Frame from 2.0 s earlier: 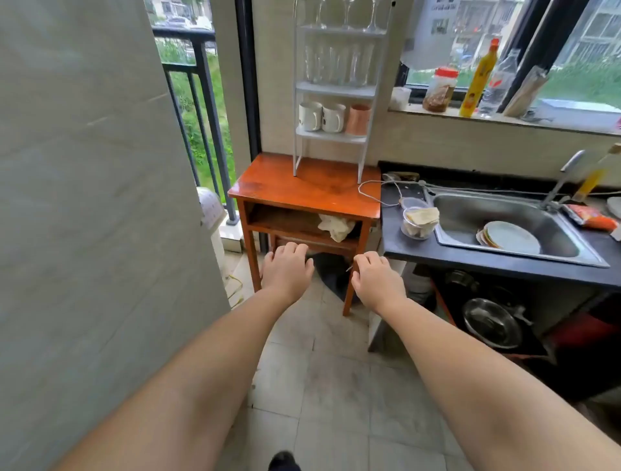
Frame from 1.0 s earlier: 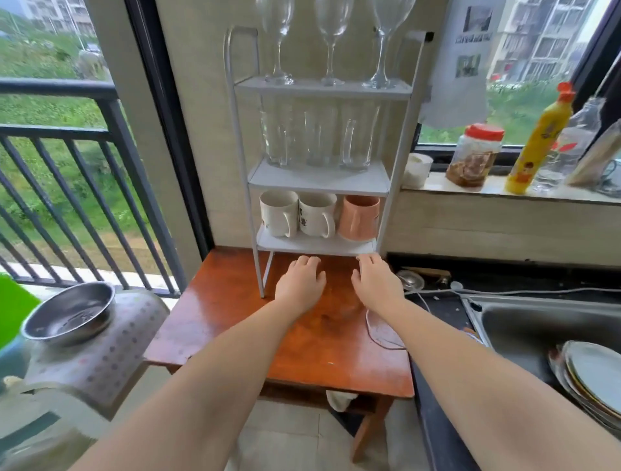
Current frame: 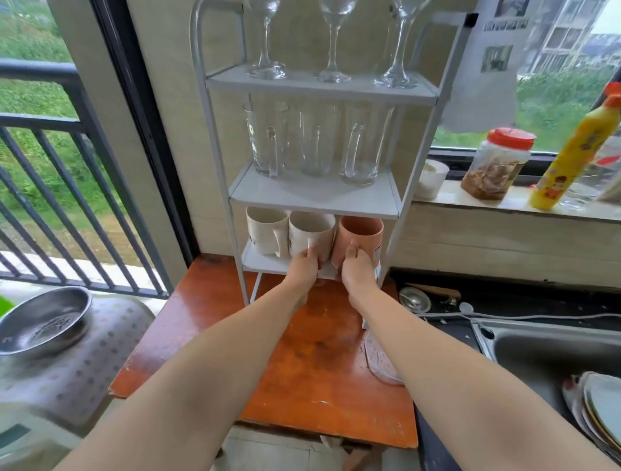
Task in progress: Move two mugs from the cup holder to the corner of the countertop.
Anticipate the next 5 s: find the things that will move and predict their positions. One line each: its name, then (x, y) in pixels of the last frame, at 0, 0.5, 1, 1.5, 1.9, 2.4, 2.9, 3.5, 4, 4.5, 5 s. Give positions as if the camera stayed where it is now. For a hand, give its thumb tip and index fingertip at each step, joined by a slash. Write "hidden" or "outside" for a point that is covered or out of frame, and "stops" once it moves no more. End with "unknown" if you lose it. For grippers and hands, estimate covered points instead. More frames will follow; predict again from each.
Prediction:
white ceramic mug: (311, 236) (304, 270) (341, 414) outside hidden hidden hidden hidden hidden hidden hidden
pink ceramic mug: (357, 241) (357, 273) (430, 437) outside hidden hidden hidden hidden hidden hidden hidden
left hand: (313, 241)/(326, 253) (304, 273)/(314, 300) (340, 409)/(344, 456) outside unknown
right hand: (353, 242)/(346, 251) (355, 270)/(341, 287) (435, 437)/(411, 466) outside unknown

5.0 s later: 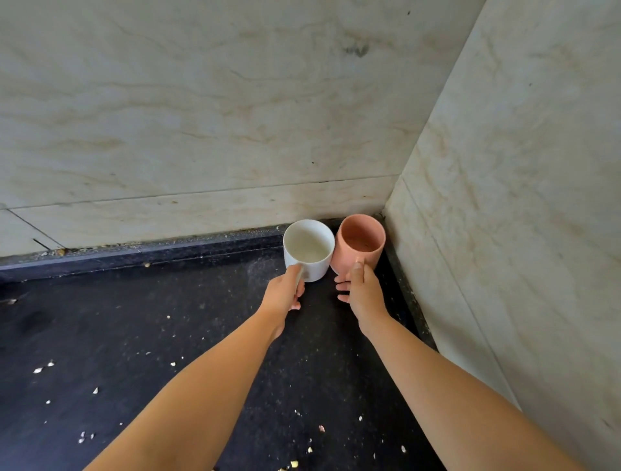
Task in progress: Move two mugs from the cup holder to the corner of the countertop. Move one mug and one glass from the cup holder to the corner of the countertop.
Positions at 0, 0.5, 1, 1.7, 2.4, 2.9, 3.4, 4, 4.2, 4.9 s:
left hand: (298, 266)/(301, 290) (281, 260)/(276, 260) (218, 309)/(207, 271) outside unknown
right hand: (358, 261)/(344, 268) (363, 262)/(372, 259) (291, 307)/(285, 262) outside unknown

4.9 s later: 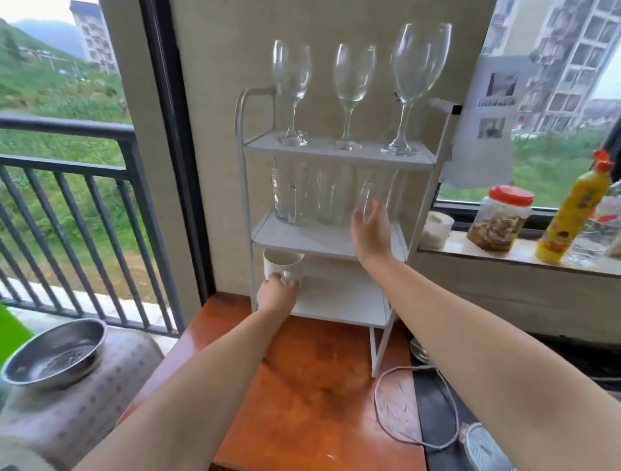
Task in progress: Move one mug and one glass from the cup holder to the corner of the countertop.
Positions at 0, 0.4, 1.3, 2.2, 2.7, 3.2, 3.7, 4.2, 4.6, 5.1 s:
white ceramic mug: (283, 267) (284, 269) (285, 337) outside hidden hidden hidden hidden hidden hidden
tall smooth glass mug: (373, 196) (371, 195) (381, 279) hidden hidden hidden hidden hidden hidden hidden
left hand: (292, 280)/(282, 278) (287, 278)/(296, 282) (276, 344)/(284, 343) outside unknown
right hand: (360, 210)/(360, 209) (359, 195)/(353, 200) (384, 267)/(371, 296) unknown

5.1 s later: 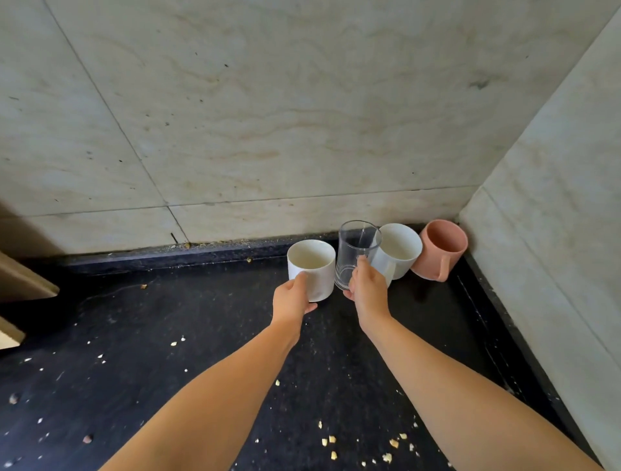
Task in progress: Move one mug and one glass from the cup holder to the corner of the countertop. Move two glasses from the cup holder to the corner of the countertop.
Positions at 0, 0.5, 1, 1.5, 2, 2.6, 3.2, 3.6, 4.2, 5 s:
white ceramic mug: (311, 269) (319, 259) stops
left hand: (302, 275)/(308, 278) (309, 275)/(316, 285) (303, 273)/(300, 270) (314, 306)/(313, 273) (286, 410)/(261, 368) unknown
right hand: (361, 256)/(352, 273) (360, 258)/(352, 280) (364, 262)/(360, 273) (364, 306)/(370, 272) (343, 375)/(326, 330) unknown

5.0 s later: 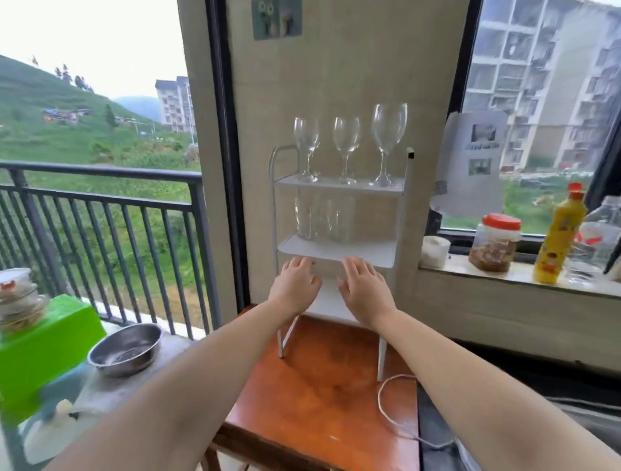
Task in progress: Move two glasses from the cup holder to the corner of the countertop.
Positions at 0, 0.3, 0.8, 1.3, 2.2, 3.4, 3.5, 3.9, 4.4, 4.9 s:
patterned glass mug: (308, 218) (308, 218) (308, 212) (307, 220) (292, 356) hidden hidden hidden hidden hidden
ribbed glass mug: (338, 220) (338, 220) (340, 212) (338, 222) (375, 372) hidden hidden hidden hidden hidden
left hand: (316, 272)/(311, 259) (313, 233)/(306, 227) (317, 216)/(322, 221) (309, 217)/(316, 227) (291, 352)/(290, 380) unknown
right hand: (342, 277)/(344, 258) (339, 235)/(345, 223) (330, 214)/(327, 222) (346, 215)/(344, 229) (389, 363)/(381, 396) unknown

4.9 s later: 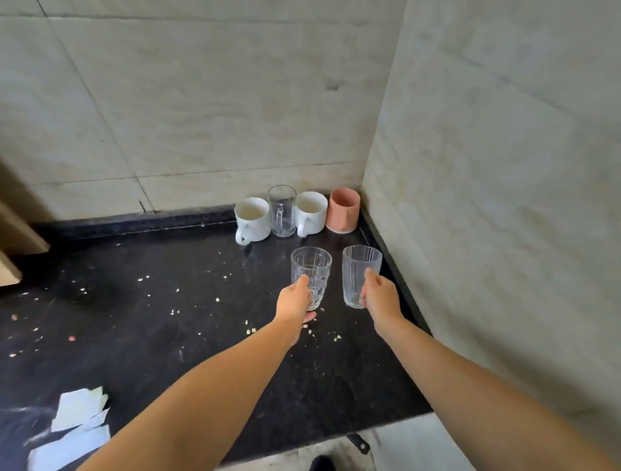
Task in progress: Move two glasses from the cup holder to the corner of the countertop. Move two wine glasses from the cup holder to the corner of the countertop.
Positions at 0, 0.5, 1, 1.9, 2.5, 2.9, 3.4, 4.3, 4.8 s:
patterned glass mug: (310, 277) (327, 237) (331, 234) (333, 235) (333, 235) (333, 235) hidden hidden hidden
ribbed glass mug: (361, 275) (359, 243) (363, 240) (368, 227) (368, 227) hidden hidden hidden hidden
left hand: (304, 278)/(313, 288) (324, 243)/(329, 251) (327, 245)/(329, 251) (298, 223)/(295, 209) (189, 277)/(179, 254) outside unknown
right hand: (368, 269)/(362, 289) (363, 235)/(354, 248) (363, 237)/(351, 245) (343, 225)/(347, 210) (241, 259)/(234, 239) (48, 444)/(18, 423) unknown

